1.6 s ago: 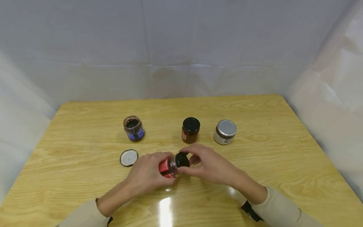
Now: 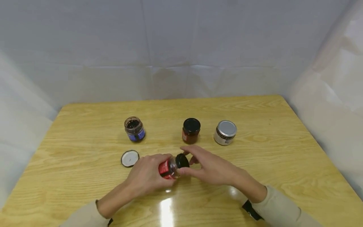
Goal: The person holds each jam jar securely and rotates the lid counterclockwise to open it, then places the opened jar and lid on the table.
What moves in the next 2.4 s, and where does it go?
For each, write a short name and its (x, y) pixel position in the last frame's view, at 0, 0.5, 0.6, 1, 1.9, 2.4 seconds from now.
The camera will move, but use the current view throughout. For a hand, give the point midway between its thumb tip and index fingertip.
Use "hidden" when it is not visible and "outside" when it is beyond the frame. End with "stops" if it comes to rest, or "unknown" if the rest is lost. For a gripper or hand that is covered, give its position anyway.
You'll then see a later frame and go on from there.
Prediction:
glass jam jar with bright red label: (168, 168) (169, 168) (170, 168) (170, 168) (169, 164) (168, 151)
small black lid with white inside: (183, 162) (183, 163) (184, 163) (184, 163) (185, 158) (189, 148)
left hand: (171, 170) (171, 171) (172, 169) (172, 168) (169, 165) (166, 152)
right hand: (175, 159) (175, 159) (175, 160) (175, 160) (178, 156) (181, 147)

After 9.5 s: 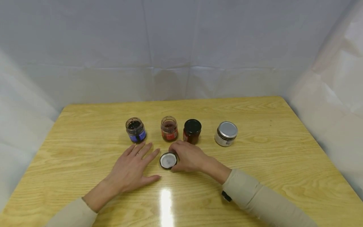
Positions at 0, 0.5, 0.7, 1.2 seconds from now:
left hand: (156, 161) (156, 161) (156, 160) (160, 152)
right hand: (166, 159) (167, 159) (165, 157) (172, 147)

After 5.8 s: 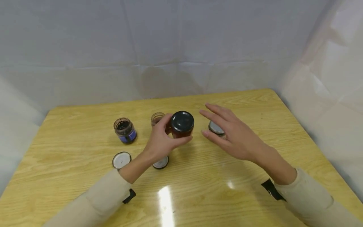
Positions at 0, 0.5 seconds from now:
dark jam jar with crimson label: (181, 129) (171, 141)
wide glossy black lid: (183, 121) (173, 134)
left hand: (182, 126) (173, 138)
right hand: (197, 122) (189, 129)

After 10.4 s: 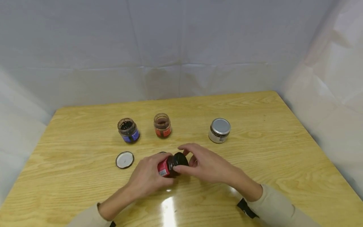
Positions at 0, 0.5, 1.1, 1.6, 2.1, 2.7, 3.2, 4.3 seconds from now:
right hand: (173, 157) (173, 163) (170, 165) (172, 157) (173, 157) (173, 157) (172, 161) (175, 160)

